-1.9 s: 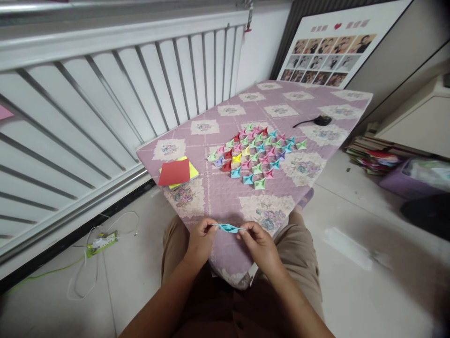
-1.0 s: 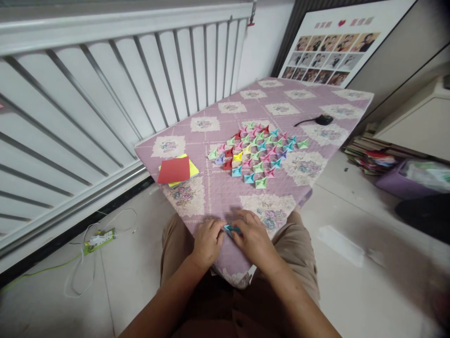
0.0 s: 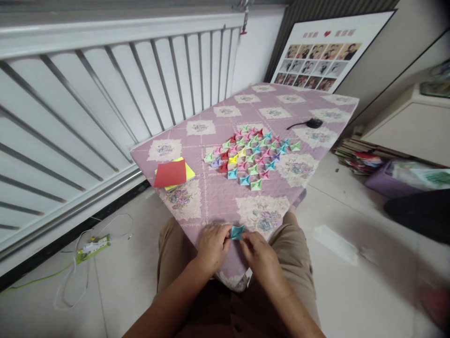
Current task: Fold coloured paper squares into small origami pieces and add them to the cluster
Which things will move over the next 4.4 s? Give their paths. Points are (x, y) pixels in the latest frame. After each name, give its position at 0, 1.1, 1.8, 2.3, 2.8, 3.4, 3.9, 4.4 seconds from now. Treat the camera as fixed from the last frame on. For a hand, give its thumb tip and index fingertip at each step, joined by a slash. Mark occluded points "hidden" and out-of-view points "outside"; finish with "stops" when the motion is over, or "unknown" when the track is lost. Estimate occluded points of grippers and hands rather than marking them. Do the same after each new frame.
blue origami piece: (238, 232) (273, 207) (298, 158) (296, 154) stops
left hand: (226, 239)/(232, 229) (220, 199)/(221, 191) (219, 199)/(223, 194) (218, 200)/(221, 194) (218, 200)/(221, 194) (220, 197)/(225, 192) (223, 197)/(224, 190) (189, 187)/(187, 173)
right hand: (244, 240)/(240, 239) (275, 213)/(269, 214) (302, 161)/(297, 162) (301, 158)/(296, 160) (301, 156)/(297, 156) (283, 189)/(280, 188) (243, 220)/(243, 208) (232, 223)/(231, 210)

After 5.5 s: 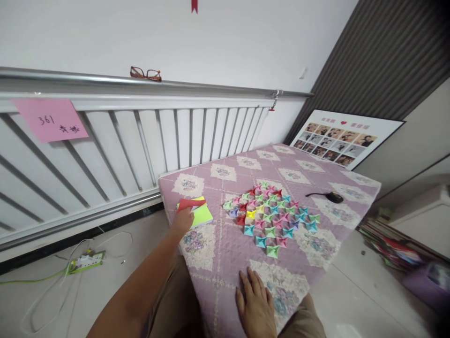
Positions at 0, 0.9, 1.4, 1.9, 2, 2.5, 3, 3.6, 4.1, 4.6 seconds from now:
lime green paper square: (202, 216) (202, 216) (203, 214) (200, 213) (201, 213) (201, 211) (238, 199) (199, 213) stops
left hand: (192, 213)/(193, 211) (194, 214)/(193, 213) (194, 213)/(194, 211) (192, 211)/(193, 211) (191, 211)/(192, 209) (190, 212)/(192, 204) (199, 220)/(197, 210) (193, 249)/(198, 249) (210, 260)/(213, 262) (211, 259)/(212, 261)
right hand: (239, 290)/(240, 273) (222, 227)/(219, 226) (210, 215)/(211, 215) (210, 212)/(209, 212) (208, 211)/(208, 211) (208, 212)/(207, 213) (249, 208)/(248, 208) (215, 219)/(215, 215) (200, 230)/(195, 220) (199, 227)/(195, 219)

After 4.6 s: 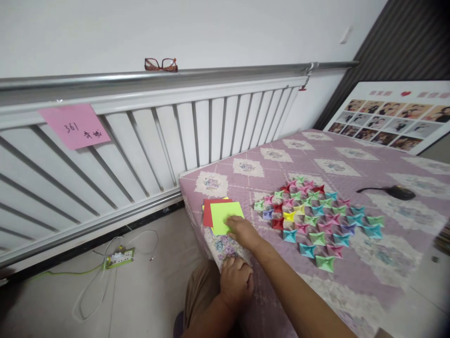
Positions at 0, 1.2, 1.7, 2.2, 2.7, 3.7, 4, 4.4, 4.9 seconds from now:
lime green paper square: (227, 217) (228, 213) (228, 212) (229, 212) (257, 234) (305, 334) outside outside (294, 329)
pale mint paper square: hidden (215, 228) (225, 219) stops
left hand: (250, 273)/(251, 275) (249, 274)/(251, 274) (249, 273)/(251, 274) (248, 274)/(250, 273) (247, 275)/(251, 277) outside/(290, 330) outside outside (264, 327)/(263, 330)
right hand: (230, 234)/(225, 225) (226, 228)/(227, 230) (228, 226)/(227, 228) (229, 221)/(228, 225) (274, 237)/(273, 242) outside outside outside outside/(315, 337)

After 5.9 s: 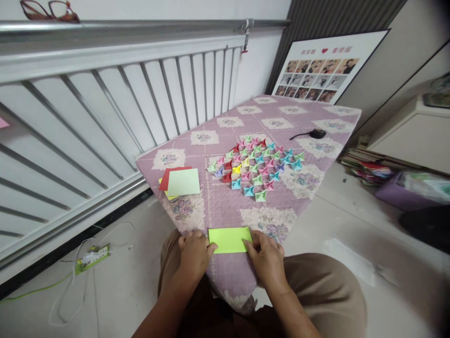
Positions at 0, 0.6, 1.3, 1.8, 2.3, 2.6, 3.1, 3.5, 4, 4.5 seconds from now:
left hand: (214, 244)/(208, 249) (214, 244)/(209, 248) (214, 243)/(209, 247) (214, 243)/(208, 246) (213, 244)/(208, 246) (214, 244)/(213, 239) (226, 255)/(236, 252) (227, 255)/(231, 253) (223, 258)/(231, 253) (203, 259)/(213, 255)
right hand: (247, 238)/(250, 233) (247, 238)/(249, 234) (247, 238)/(249, 234) (247, 239)/(249, 235) (247, 240)/(249, 236) (248, 240)/(248, 235) (248, 240)/(249, 235) (243, 250)/(239, 245) (235, 262)/(231, 249) (251, 261)/(245, 252)

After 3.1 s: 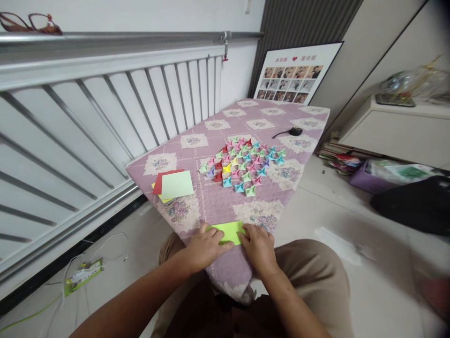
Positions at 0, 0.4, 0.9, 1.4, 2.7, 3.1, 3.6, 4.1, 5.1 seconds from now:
lime green paper square: (228, 233) (229, 230) (227, 231) (226, 234) (226, 233) (226, 231) (219, 235) (225, 242) (224, 234)
left hand: (223, 249)/(231, 245) (224, 249)/(227, 247) (220, 252)/(228, 247) (201, 256)/(211, 251) (214, 234)/(212, 226) (214, 236)/(211, 235) (210, 238)/(207, 230) (204, 253)/(212, 240) (216, 241)/(213, 247)
right hand: (242, 233)/(242, 228) (238, 242)/(234, 238) (231, 254)/(227, 242) (246, 252)/(240, 244) (226, 248)/(221, 243) (229, 247)/(223, 244) (231, 244)/(225, 236) (237, 250)/(230, 245) (233, 238)/(237, 245)

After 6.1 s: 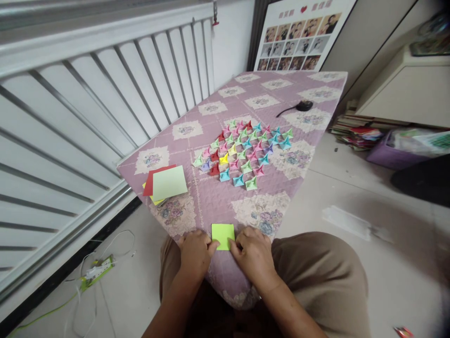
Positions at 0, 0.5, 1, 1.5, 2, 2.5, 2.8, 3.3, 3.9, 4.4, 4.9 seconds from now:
lime green paper square: (223, 237) (223, 237) (223, 237) (223, 237) (223, 236) (222, 237) (221, 234) (222, 237) (222, 238) (222, 241) (222, 254)
left hand: (214, 241)/(209, 249) (215, 241)/(209, 248) (215, 240)/(209, 246) (215, 241)/(209, 245) (217, 242)/(215, 241) (223, 255)/(226, 250) (219, 257)/(225, 252) (208, 258)/(215, 252) (204, 255)/(211, 254) (204, 257)/(202, 237) (204, 265)/(217, 260)
right hand: (232, 239)/(239, 248) (232, 238)/(239, 248) (232, 238)/(238, 247) (232, 239)/(238, 247) (231, 240)/(239, 248) (234, 248)/(231, 245) (229, 259)/(223, 247) (236, 261)/(229, 250) (234, 248)/(237, 238) (235, 254)/(234, 256) (234, 258)/(231, 246)

